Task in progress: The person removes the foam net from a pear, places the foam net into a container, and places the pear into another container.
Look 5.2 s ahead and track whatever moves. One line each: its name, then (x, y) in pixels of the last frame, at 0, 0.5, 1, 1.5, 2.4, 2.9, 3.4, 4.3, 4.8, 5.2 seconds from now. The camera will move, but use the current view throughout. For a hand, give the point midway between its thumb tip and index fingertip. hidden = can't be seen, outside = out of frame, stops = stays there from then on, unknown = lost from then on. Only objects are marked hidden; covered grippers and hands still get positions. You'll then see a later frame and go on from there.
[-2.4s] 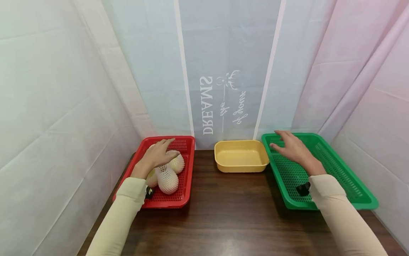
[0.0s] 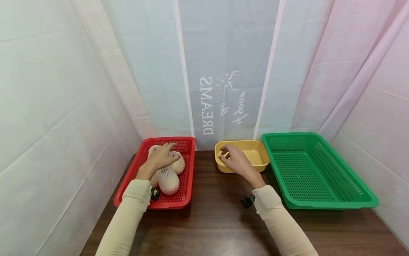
left hand: (180, 151) (182, 152) (183, 156) (182, 159) (183, 163) (183, 163) (182, 162) (183, 158) (183, 155) (183, 155)
right hand: (222, 154) (211, 158) (204, 160) (199, 163) (194, 167) stops

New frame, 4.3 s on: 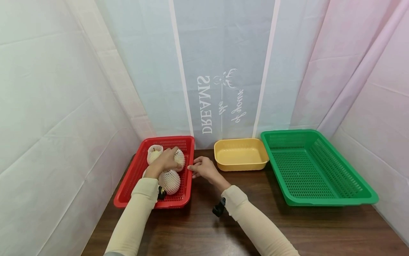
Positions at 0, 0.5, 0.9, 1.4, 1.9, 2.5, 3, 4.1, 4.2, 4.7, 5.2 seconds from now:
yellow-green pear: (179, 160) (179, 157) (179, 157) (180, 155) (181, 155) (183, 154) (186, 154) (194, 156) (195, 156) (197, 156) (200, 157)
white foam net: (180, 159) (179, 157) (180, 156) (180, 155) (182, 154) (184, 154) (187, 154) (195, 156) (196, 156) (198, 156) (201, 156)
left hand: (182, 158) (182, 155) (182, 154) (183, 153) (185, 153) (188, 153) (192, 152) (198, 156) (198, 156) (200, 155) (203, 159)
right hand: (192, 166) (192, 166) (192, 166) (193, 167) (195, 164) (197, 161) (197, 160) (200, 161) (200, 161) (204, 160) (207, 161)

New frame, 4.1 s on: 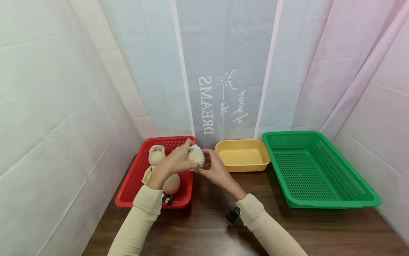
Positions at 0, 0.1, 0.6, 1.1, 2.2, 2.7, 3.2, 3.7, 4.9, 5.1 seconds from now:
yellow-green pear: (196, 156) (196, 157) (199, 156) (201, 158) (210, 161) (215, 164) (219, 164) (220, 165) (227, 170) (229, 172)
white foam net: (196, 156) (197, 157) (199, 156) (202, 157) (210, 161) (214, 163) (219, 162) (220, 163) (227, 170) (229, 172)
left hand: (199, 156) (200, 156) (201, 155) (204, 159) (210, 161) (215, 163) (219, 163) (222, 164) (230, 171) (232, 173)
right hand: (201, 161) (201, 161) (205, 161) (208, 162) (218, 164) (223, 166) (229, 166) (230, 167) (235, 173) (236, 174)

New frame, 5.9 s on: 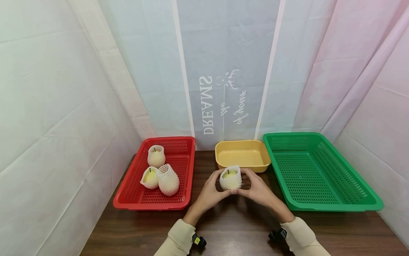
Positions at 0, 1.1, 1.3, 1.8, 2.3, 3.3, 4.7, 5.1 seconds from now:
yellow-green pear: (231, 180) (232, 186) stops
white foam net: (231, 180) (232, 186) (232, 187) (233, 186) (232, 186) (232, 189) stops
left hand: (234, 181) (237, 188) (237, 189) (238, 188) (238, 188) stops

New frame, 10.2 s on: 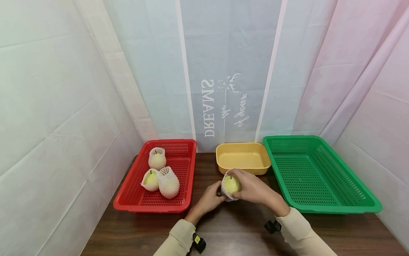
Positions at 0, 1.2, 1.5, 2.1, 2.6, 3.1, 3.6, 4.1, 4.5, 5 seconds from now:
yellow-green pear: (232, 185) (233, 181) (234, 179) (235, 175) (237, 172) (239, 168) (243, 163) (248, 158) (251, 156) (255, 152)
white foam net: (228, 194) (229, 192) (230, 191) (230, 190) (231, 188) stops
right hand: (233, 187) (235, 183) (236, 180) (236, 177) (238, 173) (241, 168) (244, 163) (248, 158) (252, 156) (256, 152)

